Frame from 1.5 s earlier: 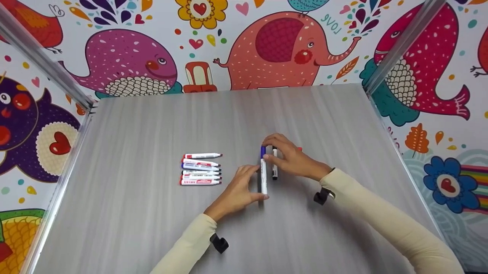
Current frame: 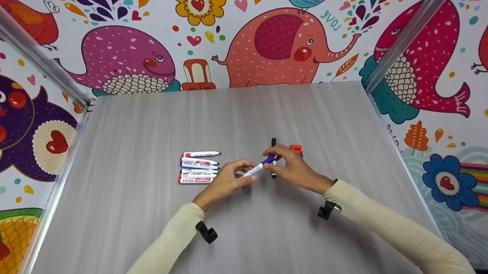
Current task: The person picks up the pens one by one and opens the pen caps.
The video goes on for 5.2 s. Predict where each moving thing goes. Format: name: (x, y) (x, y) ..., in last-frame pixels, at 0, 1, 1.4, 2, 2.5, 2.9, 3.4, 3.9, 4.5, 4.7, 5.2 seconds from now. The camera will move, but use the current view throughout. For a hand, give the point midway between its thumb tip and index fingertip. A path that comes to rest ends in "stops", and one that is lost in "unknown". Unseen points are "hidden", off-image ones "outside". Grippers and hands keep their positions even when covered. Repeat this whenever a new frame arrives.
white marker with blue tip: (252, 172) (248, 175) (251, 176) (251, 176) (248, 174) (238, 170) (231, 175) (220, 181) (210, 187) stops
blue marker cap: (268, 161) (270, 173) (270, 172) (270, 172) (267, 171) (278, 162) (281, 165) (285, 170) (293, 173) (293, 174) (299, 173)
left hand: (257, 176) (259, 179) (259, 179) (263, 182) (264, 179) (250, 174) (242, 180) (230, 185) (218, 192) (216, 192) (214, 193)
right hand: (263, 166) (262, 182) (261, 181) (260, 181) (261, 179) (273, 170) (275, 172) (282, 177) (288, 180) (291, 180) (296, 178)

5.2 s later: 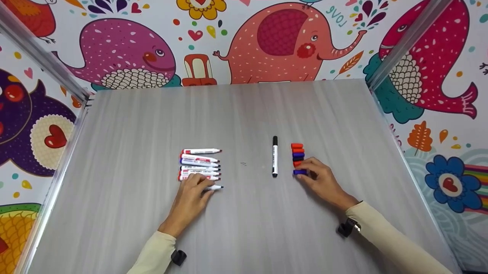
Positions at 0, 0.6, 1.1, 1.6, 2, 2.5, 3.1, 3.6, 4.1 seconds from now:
white marker with blue tip: (208, 188) (206, 187) (203, 186) (203, 185) (203, 184) (204, 183) (204, 181) (199, 181) (199, 181)
left hand: (214, 191) (210, 191) (209, 189) (208, 189) (208, 188) (209, 186) (209, 185) (219, 183) (237, 184)
right hand: (297, 177) (302, 179) (301, 177) (300, 177) (300, 176) (300, 177) (300, 177) (300, 170) (293, 163)

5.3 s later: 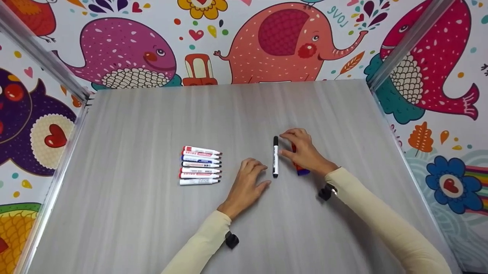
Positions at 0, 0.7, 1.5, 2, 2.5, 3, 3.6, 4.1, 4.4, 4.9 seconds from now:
white marker with black tip: (275, 162) (275, 162) (275, 162) (276, 172) (273, 178) (268, 180) (257, 172) (252, 173) (253, 175) (252, 177)
black marker cap: (276, 141) (276, 141) (277, 140) (276, 148) (276, 152) (275, 154) (278, 162) (275, 171) stops
right hand: (279, 147) (276, 148) (276, 145) (274, 150) (273, 155) (270, 157) (270, 166) (267, 179) (265, 182) (265, 184)

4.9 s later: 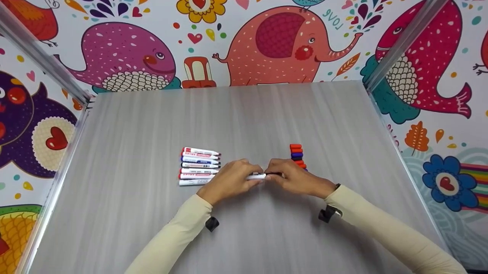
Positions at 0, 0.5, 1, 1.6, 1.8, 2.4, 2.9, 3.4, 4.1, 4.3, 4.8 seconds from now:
white marker with black tip: (251, 177) (251, 178) (250, 177) (249, 180) (228, 174) (216, 177) (209, 180) (205, 183) stops
black marker cap: (273, 174) (273, 175) (270, 175) (268, 179) (282, 164) (291, 166) (294, 171) (298, 173) stops
left hand: (263, 183) (265, 184) (263, 183) (255, 184) (238, 177) (223, 182) (215, 184) (211, 187) stops
right hand: (263, 183) (264, 186) (263, 183) (264, 184) (278, 172) (286, 173) (291, 177) (294, 179) stops

